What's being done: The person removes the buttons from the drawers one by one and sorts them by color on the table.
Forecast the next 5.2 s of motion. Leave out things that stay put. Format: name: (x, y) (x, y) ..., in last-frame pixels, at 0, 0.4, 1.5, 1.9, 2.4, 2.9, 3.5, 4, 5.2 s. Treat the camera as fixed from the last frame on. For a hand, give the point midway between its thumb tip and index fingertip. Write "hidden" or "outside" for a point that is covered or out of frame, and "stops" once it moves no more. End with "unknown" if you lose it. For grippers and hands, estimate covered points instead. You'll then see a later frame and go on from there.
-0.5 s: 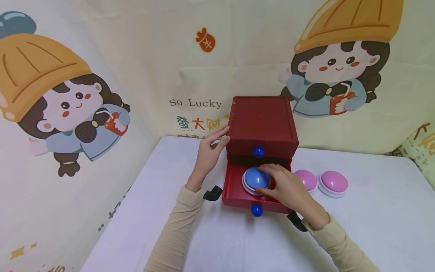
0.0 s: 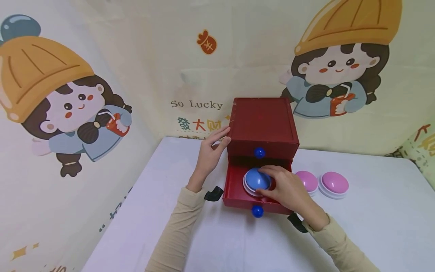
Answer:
blue push button: (258, 181) (259, 180) (271, 181) (280, 180) (295, 181) (311, 183) (319, 191) (320, 200) (313, 209)
right hand: (258, 183) (260, 183) (272, 184) (283, 183) (299, 183) (315, 186) (324, 192) (323, 202) (314, 211)

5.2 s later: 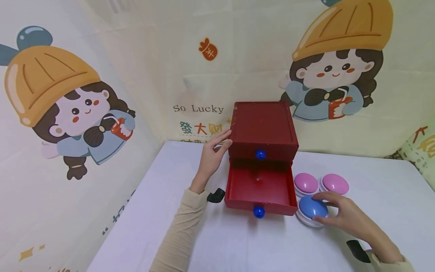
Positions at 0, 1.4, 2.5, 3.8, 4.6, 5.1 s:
right hand: (314, 212) (316, 202) (300, 206) (272, 222) (263, 220) (260, 218)

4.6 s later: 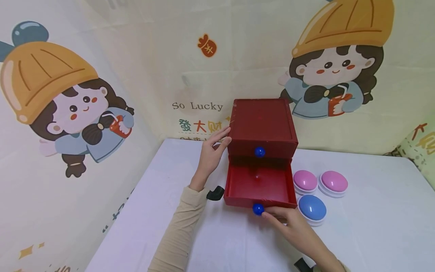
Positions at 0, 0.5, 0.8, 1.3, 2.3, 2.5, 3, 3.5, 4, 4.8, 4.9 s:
red drawer with blue knob: (260, 190) (260, 189) (260, 188) (261, 186) (260, 183) (260, 183) (259, 182) (260, 178) (260, 175) (260, 169) (260, 168)
right hand: (262, 217) (259, 215) (259, 213) (260, 210) (260, 205) (260, 204) (260, 202) (260, 196) (260, 190) (259, 179) (259, 179)

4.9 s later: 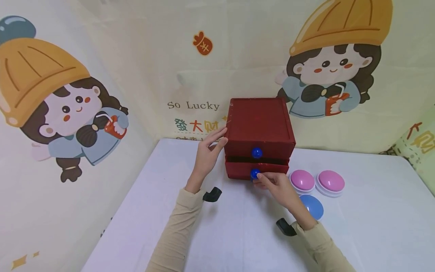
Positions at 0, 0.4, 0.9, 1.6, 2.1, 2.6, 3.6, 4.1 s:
red drawer with blue knob: hidden (253, 176) (253, 176) (253, 176) (253, 176) (255, 176) (255, 180) (255, 186)
right hand: (256, 179) (257, 174) (257, 172) (262, 178) (259, 181) (255, 181) (255, 190) (255, 198)

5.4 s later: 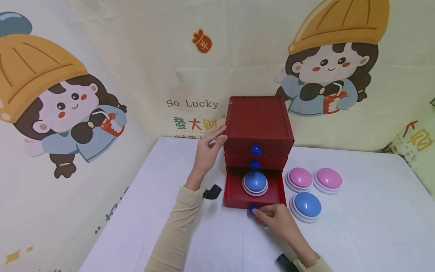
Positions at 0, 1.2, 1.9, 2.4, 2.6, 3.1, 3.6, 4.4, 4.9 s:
right hand: (253, 215) (260, 210) (264, 192) (262, 185) (260, 184) (256, 183) (256, 185) (255, 185) (260, 185)

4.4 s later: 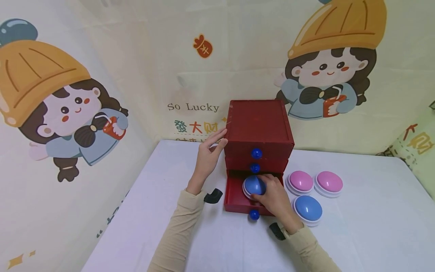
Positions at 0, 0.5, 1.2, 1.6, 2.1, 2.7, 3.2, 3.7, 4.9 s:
blue push button: (255, 187) (260, 187) (273, 188) (285, 188) (301, 189) (317, 191) (331, 195) (339, 201) (341, 212)
right hand: (255, 187) (260, 188) (275, 189) (287, 189) (304, 190) (321, 192) (334, 197) (342, 202) (346, 213)

